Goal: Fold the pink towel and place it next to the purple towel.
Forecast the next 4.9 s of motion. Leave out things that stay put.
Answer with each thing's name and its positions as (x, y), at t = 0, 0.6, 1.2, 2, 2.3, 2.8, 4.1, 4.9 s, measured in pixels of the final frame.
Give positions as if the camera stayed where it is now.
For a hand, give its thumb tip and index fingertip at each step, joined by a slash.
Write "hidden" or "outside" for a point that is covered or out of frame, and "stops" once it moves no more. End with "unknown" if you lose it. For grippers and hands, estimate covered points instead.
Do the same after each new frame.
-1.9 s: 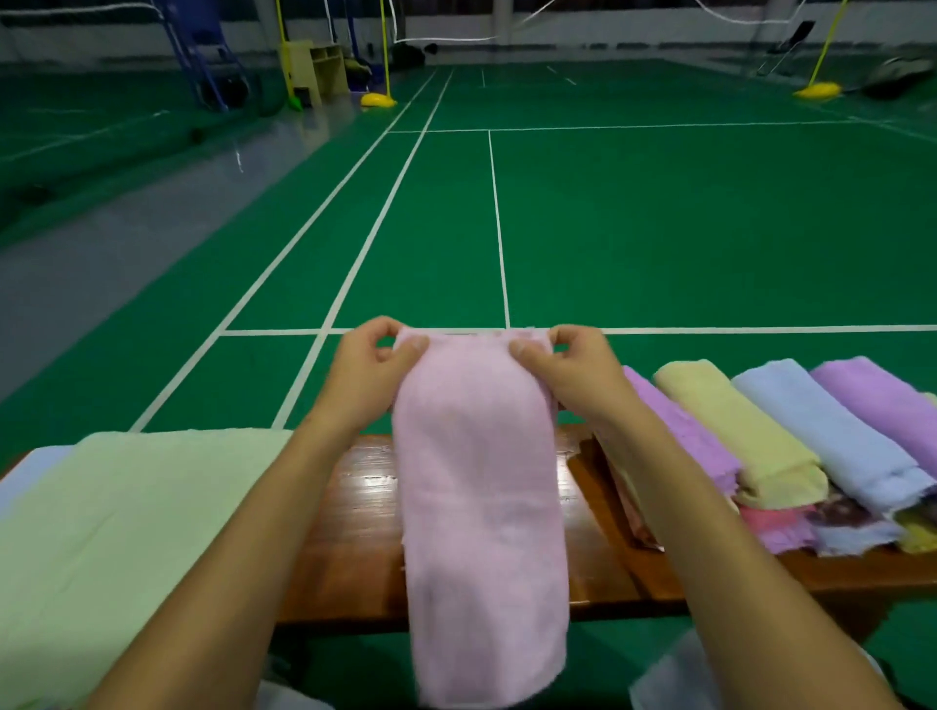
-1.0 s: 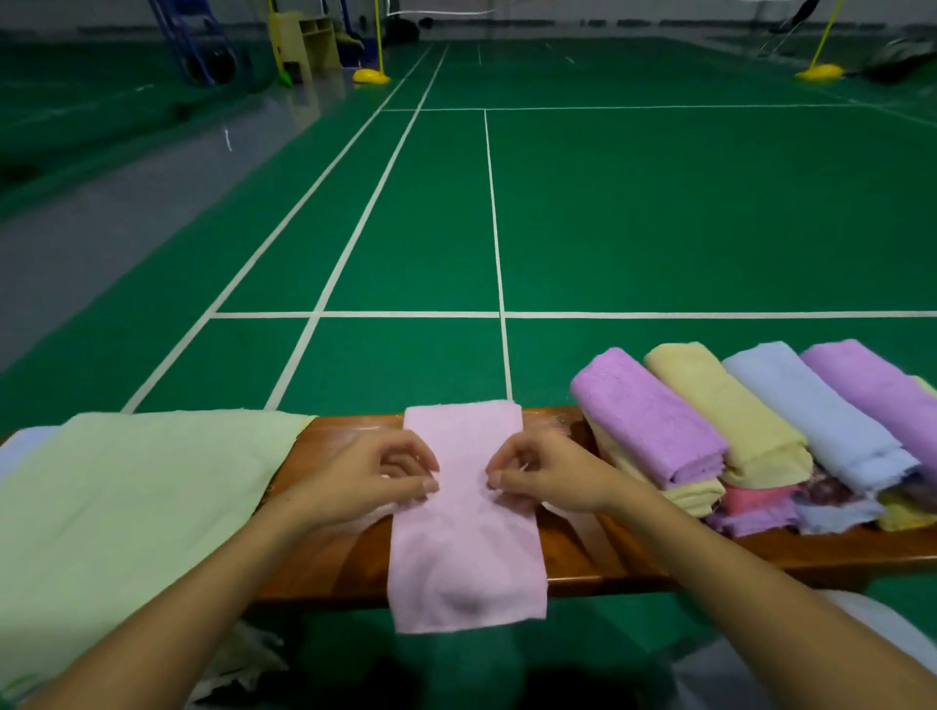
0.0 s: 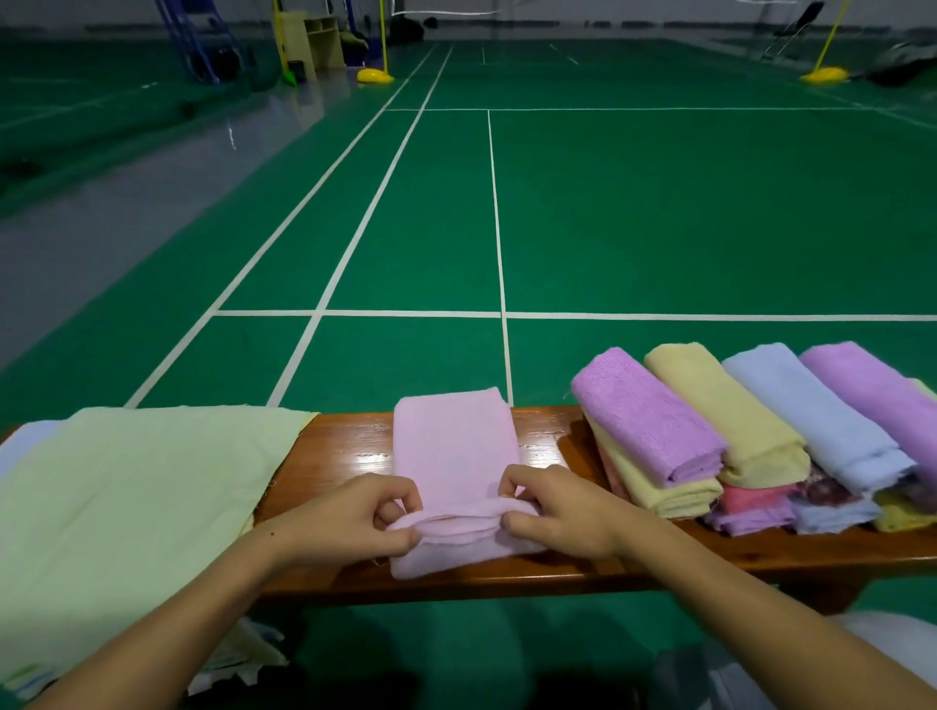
pink towel: (460, 490) (461, 503) (464, 489) (456, 481) (461, 485) (455, 475) (449, 476) (445, 507)
left hand: (423, 537)/(415, 537) (425, 473)/(422, 470) (420, 433)/(409, 435) (450, 486)/(435, 432) (417, 496)/(424, 467) (412, 534)/(421, 497) (430, 469)/(425, 445) (426, 454)/(385, 471)
right hand: (504, 519)/(510, 511) (490, 503)/(482, 477) (493, 428)/(500, 443) (463, 484)/(479, 429) (507, 478)/(511, 444) (514, 529)/(496, 486) (463, 473)/(458, 433) (456, 497)/(484, 483)

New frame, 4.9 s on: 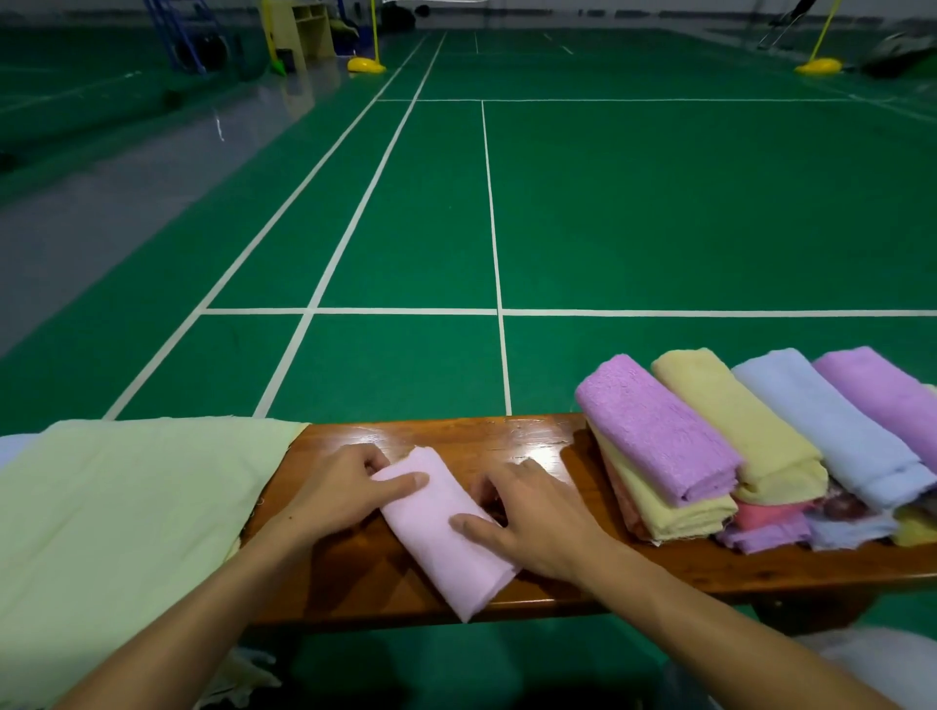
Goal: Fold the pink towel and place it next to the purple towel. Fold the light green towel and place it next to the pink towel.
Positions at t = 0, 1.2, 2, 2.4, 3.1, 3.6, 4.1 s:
pink towel: (445, 531) (786, 411) outside outside outside stops
light green striped towel: (124, 534) (124, 534) (124, 534) (124, 534) (124, 534) (124, 534) (81, 567)
left hand: (424, 470)/(380, 488) (705, 357)/(667, 328) outside outside (489, 438)/(484, 439) (91, 532)/(94, 523) (30, 538)/(34, 546)
right hand: (457, 518)/(486, 501) (846, 417)/(834, 394) outside outside (561, 432)/(548, 425) (218, 516)/(228, 496) (187, 510)/(197, 511)

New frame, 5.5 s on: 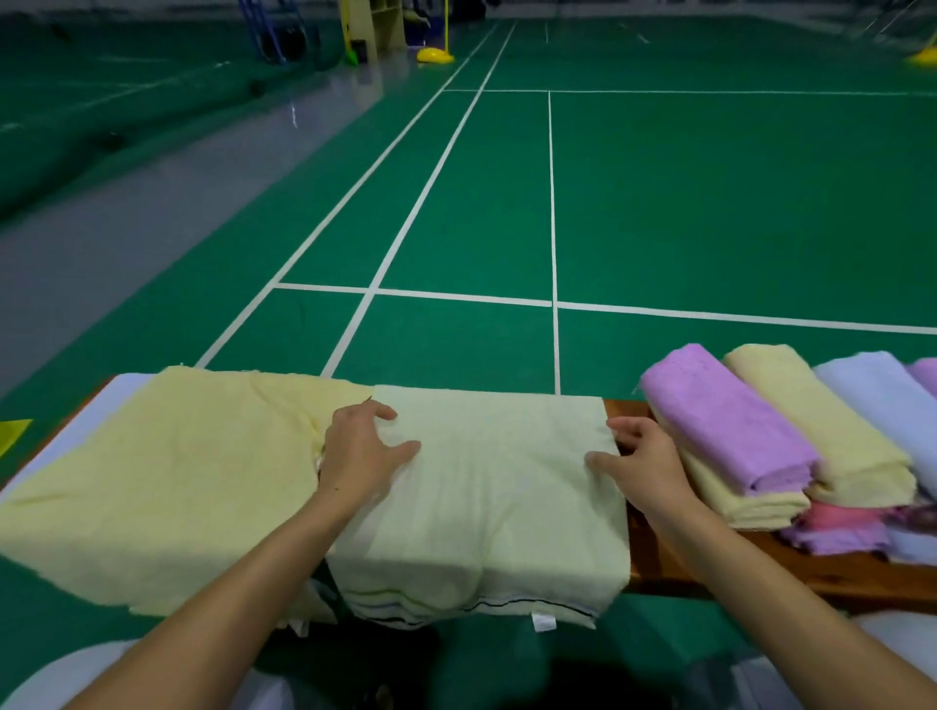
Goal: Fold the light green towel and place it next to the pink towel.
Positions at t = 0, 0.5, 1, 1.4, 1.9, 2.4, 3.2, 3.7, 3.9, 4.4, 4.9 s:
light green striped towel: (486, 498) (486, 508) (503, 518) (513, 476) (518, 373) (555, 461) (469, 475) (477, 485) (473, 481) (468, 469) (473, 473)
left hand: (419, 442)/(393, 418) (439, 426)/(438, 418) (357, 368)/(364, 312) (348, 270)/(336, 227) (306, 183)/(289, 186) (247, 165)/(232, 196) (375, 330)/(366, 346) (471, 416)/(473, 415) (505, 437)/(509, 433) (538, 490)/(542, 474) (527, 442)/(529, 444)
right hand: (583, 458)/(607, 425) (590, 441)/(571, 426) (685, 373)/(657, 337) (677, 311)/(694, 268) (690, 260)/(758, 271) (769, 248)/(785, 277) (585, 357)/(581, 360) (588, 457)/(613, 475) (575, 474)/(580, 466) (542, 485)/(540, 454) (572, 494)/(581, 497)

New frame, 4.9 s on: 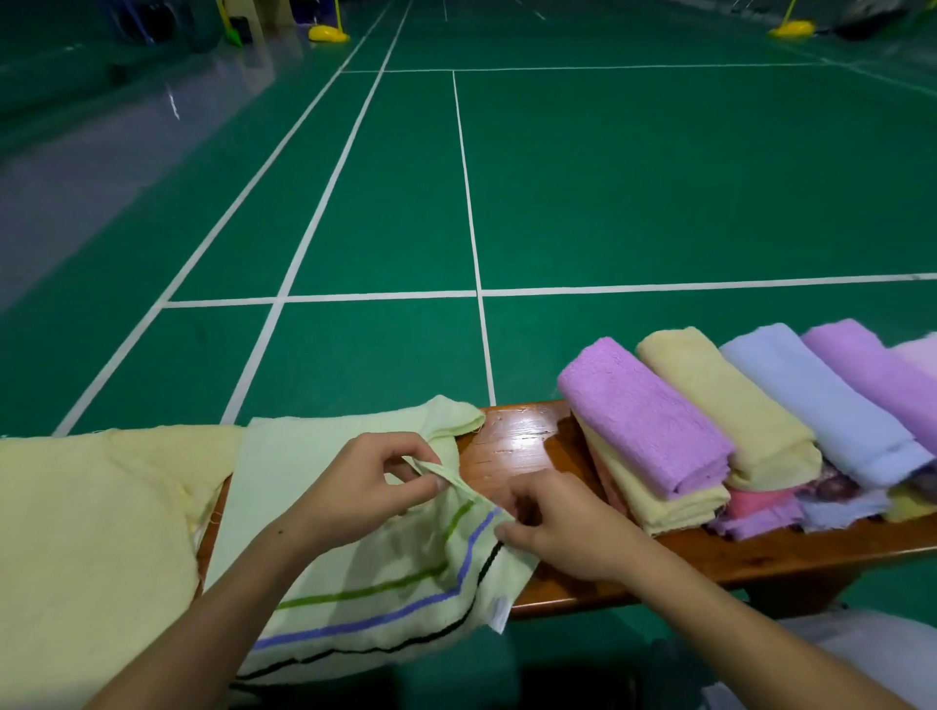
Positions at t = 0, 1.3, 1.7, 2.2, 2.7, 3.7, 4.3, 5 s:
light green striped towel: (366, 545) (372, 485) (441, 348) (478, 527) (446, 528) (441, 543) (439, 523) (441, 535)
left hand: (439, 478)/(441, 481) (389, 368)/(349, 367) (357, 246)/(339, 214) (353, 255)/(348, 255) (395, 376)/(384, 378) (415, 615)/(417, 546) (404, 632)/(402, 560) (405, 565)/(394, 564)
right hand: (496, 527)/(505, 530) (481, 361)/(484, 351) (506, 256)/(514, 254) (544, 264)/(567, 266) (455, 369)/(475, 385) (468, 565)/(481, 548) (478, 582)/(477, 549) (476, 543)/(495, 547)

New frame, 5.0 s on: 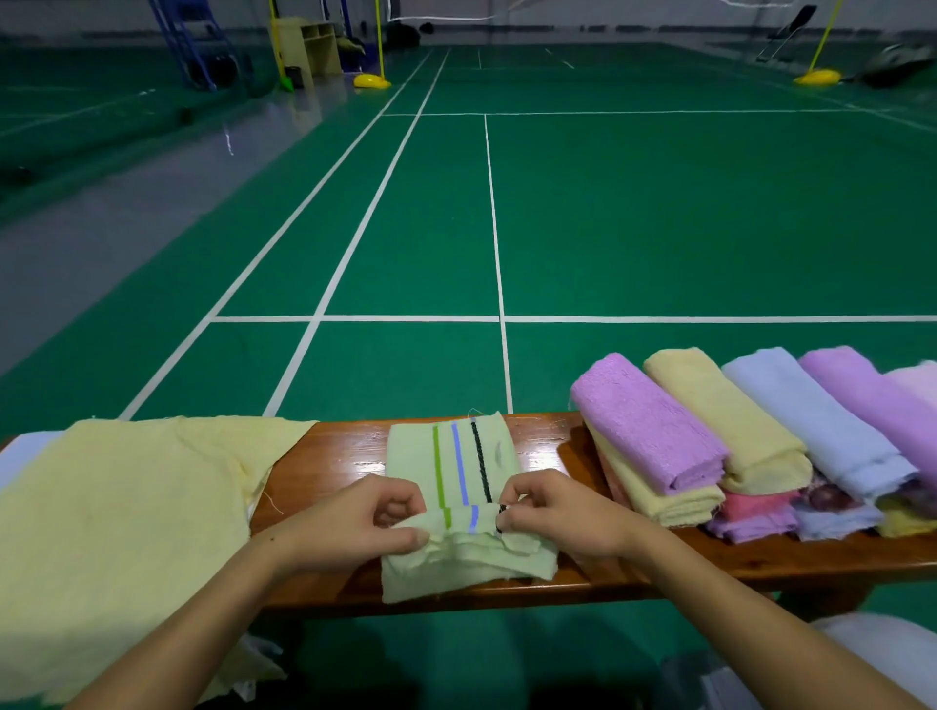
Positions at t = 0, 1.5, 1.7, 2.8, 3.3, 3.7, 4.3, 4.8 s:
light green striped towel: (463, 512) (459, 482) (456, 482) (458, 484) (454, 479) (448, 468) (454, 497) (453, 493)
left hand: (431, 535)/(421, 536) (412, 418)/(421, 428) (408, 416)/(415, 429) (433, 486)/(425, 436) (413, 549)/(427, 496) (398, 515)/(400, 496) (403, 463)/(393, 479) (397, 454)/(384, 452)
right hand: (493, 520)/(510, 527) (497, 399)/(482, 427) (488, 458)/(488, 400) (483, 470)/(491, 428) (515, 537)/(499, 487) (510, 502)/(502, 484) (517, 454)/(528, 482) (508, 436)/(528, 449)

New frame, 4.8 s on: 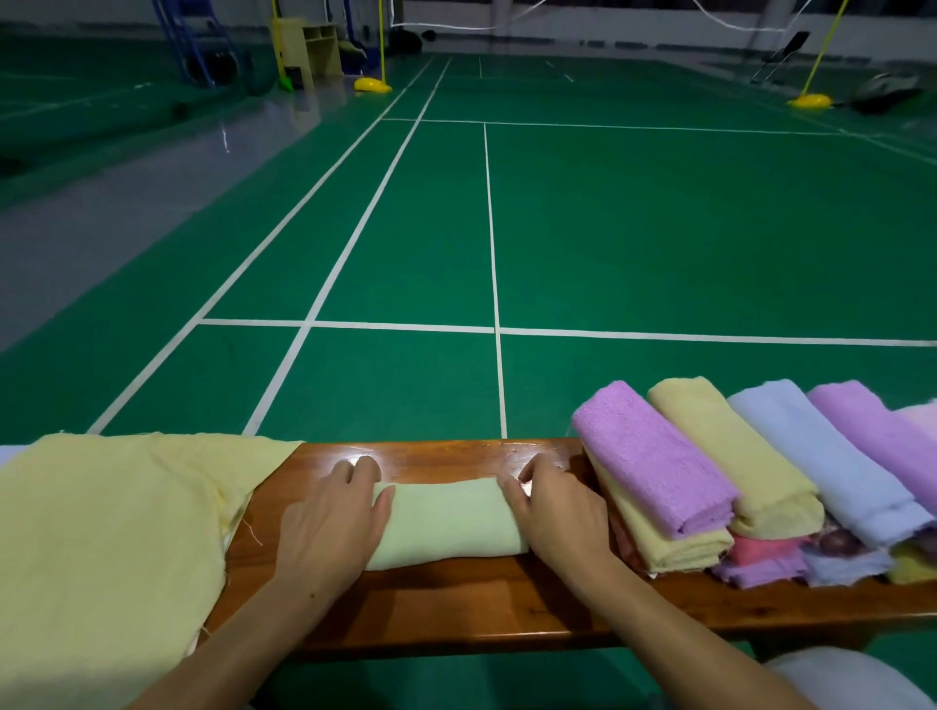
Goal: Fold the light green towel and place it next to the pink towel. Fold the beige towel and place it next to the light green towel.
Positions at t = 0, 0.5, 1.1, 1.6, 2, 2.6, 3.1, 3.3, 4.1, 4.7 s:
light green striped towel: (447, 523) (446, 522) (458, 522) (507, 479) (639, 441) (628, 426) (660, 425) stops
beige towel: (110, 556) (110, 556) (110, 556) (110, 556) (110, 556) (110, 556) (110, 556) (110, 556) (57, 595) (377, 560)
left hand: (389, 482)/(375, 479) (414, 485)/(401, 462) (445, 465)/(420, 465) (473, 406)/(455, 403) (659, 404)/(637, 376) (632, 410)/(616, 391) (271, 506)/(270, 507) (101, 547)/(94, 549) (31, 531)/(7, 547) (374, 520)/(356, 528)
right hand: (507, 467)/(528, 480) (475, 500)/(477, 479) (439, 560)/(456, 459) (563, 484)/(551, 436) (700, 454)/(688, 440) (682, 433)/(679, 423) (371, 497)/(371, 485) (241, 534)/(241, 521) (232, 489)/(243, 502) (498, 457)/(503, 442)

